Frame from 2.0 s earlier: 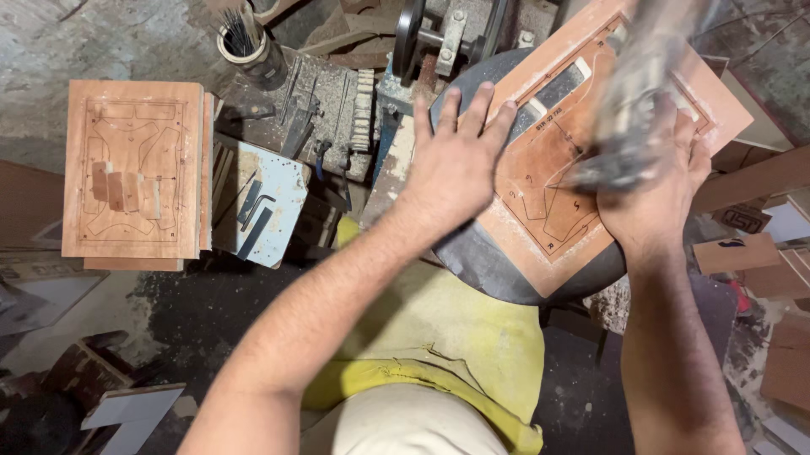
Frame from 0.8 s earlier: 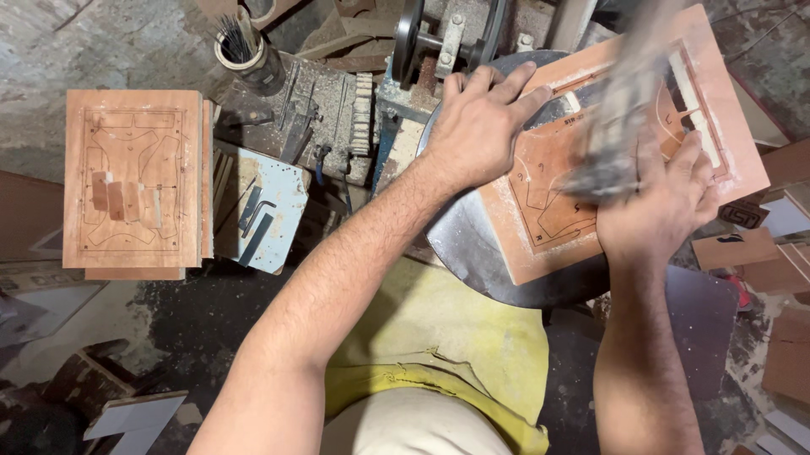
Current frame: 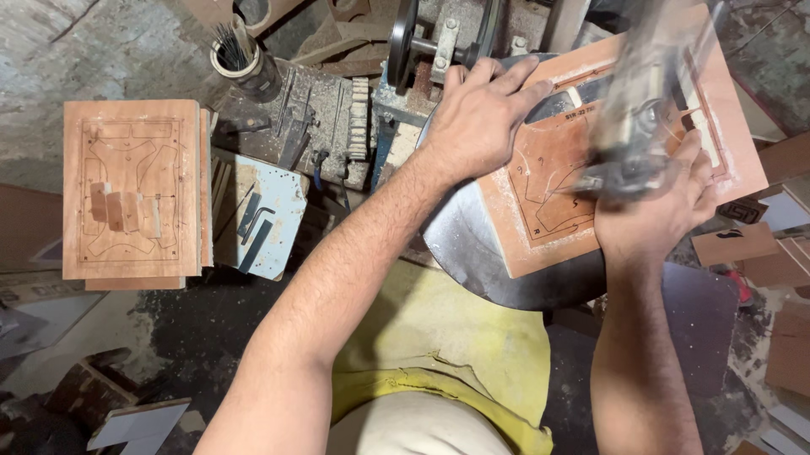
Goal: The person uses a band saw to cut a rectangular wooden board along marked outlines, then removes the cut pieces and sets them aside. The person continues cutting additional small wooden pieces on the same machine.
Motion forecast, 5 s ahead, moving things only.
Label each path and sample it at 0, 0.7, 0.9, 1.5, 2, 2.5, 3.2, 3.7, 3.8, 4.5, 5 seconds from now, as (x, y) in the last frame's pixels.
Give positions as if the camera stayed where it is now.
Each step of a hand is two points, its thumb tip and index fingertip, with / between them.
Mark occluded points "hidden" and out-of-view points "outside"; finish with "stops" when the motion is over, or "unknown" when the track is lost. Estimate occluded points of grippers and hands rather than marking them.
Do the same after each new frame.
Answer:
rectangular wooden board with marked outlines: (607, 143) (611, 141) (611, 141) (608, 138) (590, 124) (564, 112) (498, 125) (496, 129) (493, 130) (480, 137) (470, 138)
left hand: (511, 113)/(542, 85) (530, 123)/(540, 85) (527, 123)/(535, 84) (519, 120)/(525, 78) (496, 136)/(498, 87) (488, 159)/(517, 120) (480, 210)/(511, 181) (477, 213)/(507, 182) (474, 216)/(505, 183) (482, 220)/(506, 186) (484, 226)/(504, 186)
right hand: (613, 171)/(686, 131) (548, 239)/(609, 204) (509, 261)/(589, 223) (511, 256)/(590, 208) (529, 260)/(587, 197) (555, 259)/(567, 197) (565, 248)/(567, 190) (568, 255)/(556, 206) (567, 254)/(557, 206) (578, 222)/(576, 217) (554, 246)/(567, 202)

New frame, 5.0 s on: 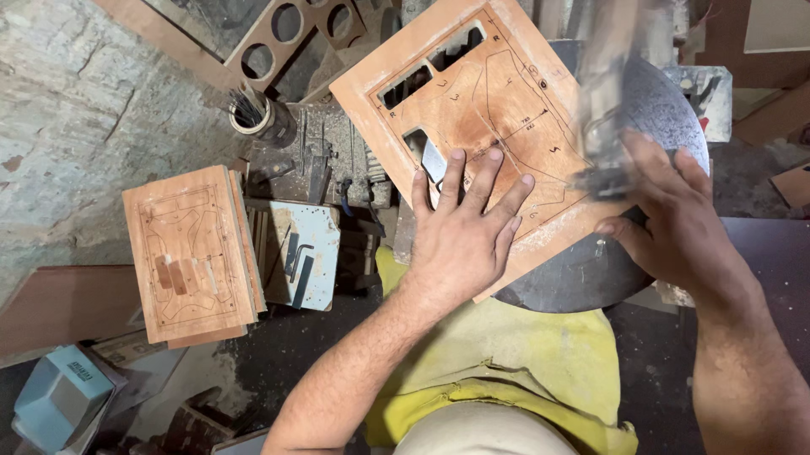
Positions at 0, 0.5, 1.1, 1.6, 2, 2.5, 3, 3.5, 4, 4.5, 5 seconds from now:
rectangular wooden board with marked outlines: (482, 139) (486, 138) (484, 134) (485, 131) (487, 129) (484, 124) (466, 152) (452, 180) (464, 210) (478, 228) (486, 238)
left hand: (513, 225)/(526, 180) (512, 228)/(526, 184) (512, 219)/(525, 176) (512, 214)/(523, 171) (514, 210)/(524, 169) (520, 189)/(538, 149) (536, 188)/(560, 135) (533, 189)/(544, 134) (530, 207)/(527, 151) (526, 224)/(532, 169) (529, 225)/(529, 172)
right hand: (596, 230)/(601, 181) (597, 232)/(599, 179) (597, 227)/(596, 178) (596, 219)/(608, 149) (582, 231)/(598, 185) (563, 217)/(609, 145) (573, 217)/(587, 167) (582, 190)/(584, 168) (589, 184)/(581, 149) (585, 180)/(561, 137) (582, 168)/(559, 123)

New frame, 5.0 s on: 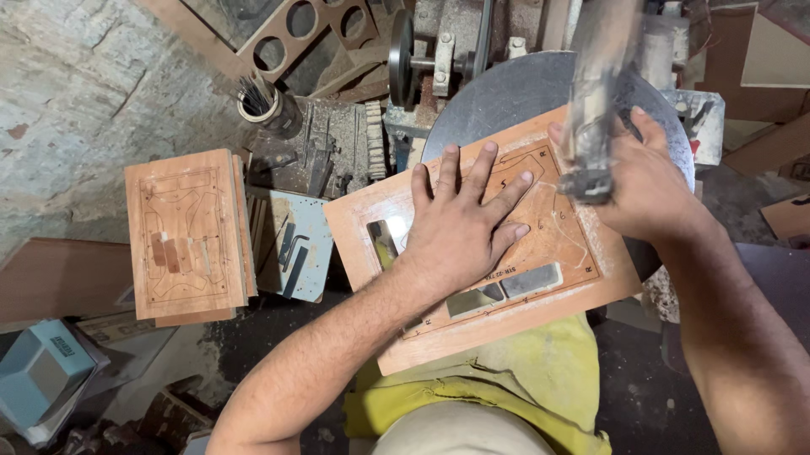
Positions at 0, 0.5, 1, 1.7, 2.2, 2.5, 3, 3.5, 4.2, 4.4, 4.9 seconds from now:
rectangular wooden board with marked outlines: (478, 240) (481, 240) (480, 231) (481, 222) (482, 214) (482, 208) (481, 214) (484, 207) (477, 200) (480, 199) (483, 194)
left hand: (521, 230)/(524, 178) (523, 278)/(522, 225) (525, 272)/(526, 218) (524, 263)/(531, 211) (513, 250)/(531, 201) (511, 243)/(534, 195) (511, 254)/(533, 203) (509, 241)/(535, 193) (516, 242)/(528, 192) (521, 236)/(533, 185) (523, 231)/(534, 180)
right hand: (576, 179)/(557, 134) (580, 180)/(550, 140) (570, 183)/(550, 128) (579, 179)/(560, 120) (577, 161)/(559, 113) (588, 160)/(568, 117) (581, 171)/(566, 127) (593, 181)/(587, 133) (665, 168)/(678, 152) (641, 184)/(692, 143) (711, 158)/(730, 131)

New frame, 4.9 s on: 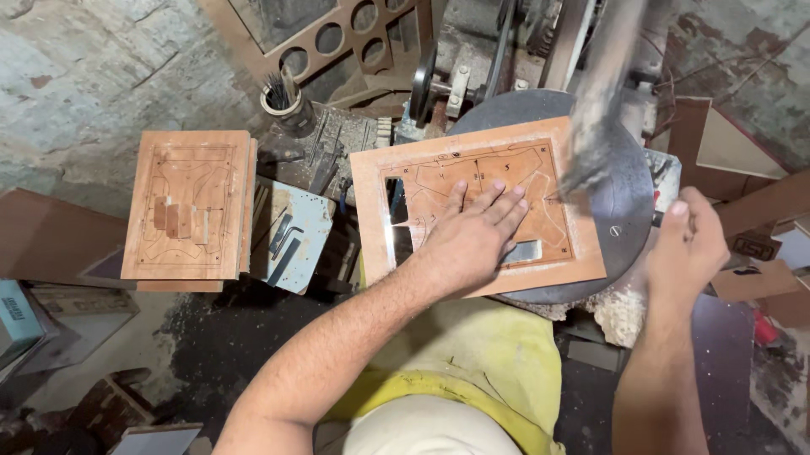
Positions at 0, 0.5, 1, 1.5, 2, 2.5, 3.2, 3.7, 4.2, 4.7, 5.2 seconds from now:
rectangular wooden board with marked outlines: (476, 209) (469, 211) (471, 202) (508, 183) (513, 202) (495, 217) (481, 216) stops
X-shaped wooden cutout piece: hidden (477, 208) (480, 208) (340, 201) (198, 193) (180, 206) stops
left hand: (508, 245)/(523, 201) (375, 228)/(356, 200) (367, 222)/(387, 211) (462, 216)/(452, 203) (225, 203)/(196, 201) (291, 201)/(262, 181) (543, 216)/(540, 178) (558, 201)/(548, 194) (558, 200)/(546, 195) (555, 199)/(544, 199) (561, 197)/(542, 192)
right hand: (668, 205)/(685, 187) (517, 302)/(550, 224) (556, 274)/(558, 223) (581, 259)/(596, 216) (563, 285)/(580, 221) (559, 300)/(595, 209) (624, 143)/(636, 126) (571, 245)/(577, 228) (569, 144)/(600, 136) (575, 155)/(601, 156) (575, 143)/(599, 143)

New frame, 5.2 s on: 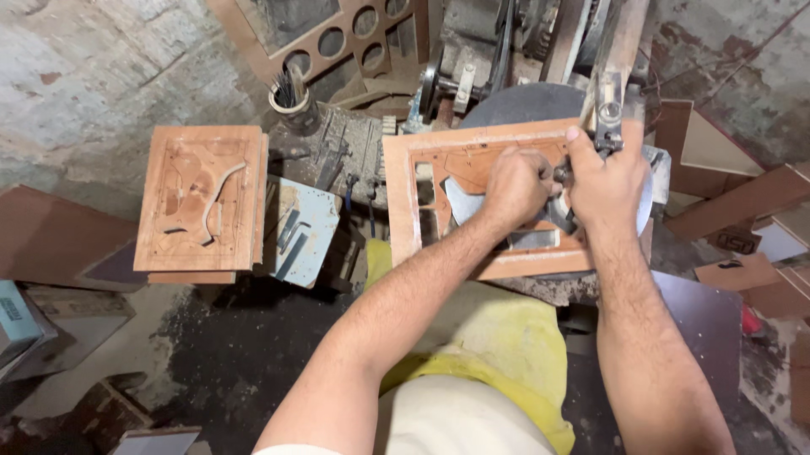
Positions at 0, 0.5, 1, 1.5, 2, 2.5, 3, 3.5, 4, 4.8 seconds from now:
rectangular wooden board with marked outlines: (489, 200) (489, 200) (498, 204) (485, 166) (536, 155) (545, 181) (498, 198) (503, 195) (492, 197) (497, 198)
left hand: (562, 188)/(544, 183) (558, 187)/(547, 180) (403, 266)/(380, 242) (404, 212)/(403, 203) (468, 206)/(441, 170) (465, 213)/(456, 178) (409, 250)/(403, 208) (414, 247)/(406, 206) (419, 242)/(411, 205) (557, 186)/(559, 151)
right hand: (577, 135)/(598, 135) (613, 138)/(606, 142) (739, 116)/(687, 113) (582, 174)/(596, 148) (574, 245)/(605, 222) (628, 238)/(606, 215) (579, 205)/(551, 188) (578, 201)/(549, 186) (588, 201)/(594, 194) (591, 212)/(601, 194)

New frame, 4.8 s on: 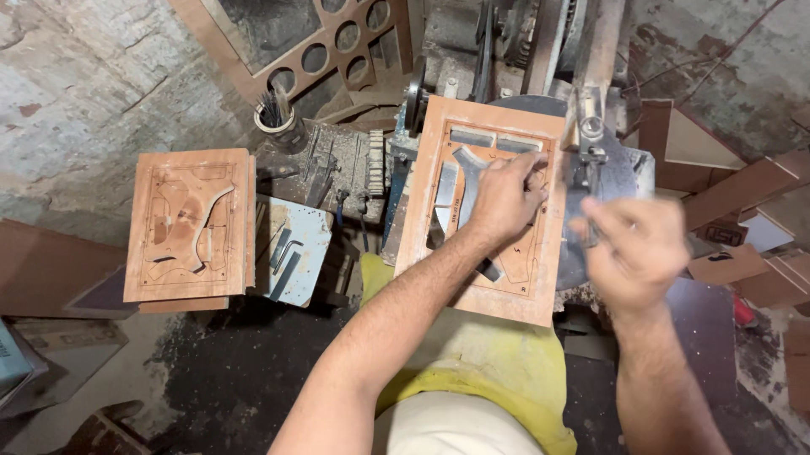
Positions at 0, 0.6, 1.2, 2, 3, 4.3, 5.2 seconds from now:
left hand: (545, 194)/(545, 159) (557, 196)/(554, 167) (552, 189)/(555, 173) (431, 237)/(401, 193) (422, 260)/(415, 247) (428, 260)/(419, 241) (428, 255)/(416, 236)
right hand: (580, 221)/(588, 204) (563, 120)/(602, 97) (569, 123)/(601, 100) (589, 67)/(617, 9) (627, 215)/(635, 198) (559, 189)/(564, 166) (560, 194)/(569, 173)

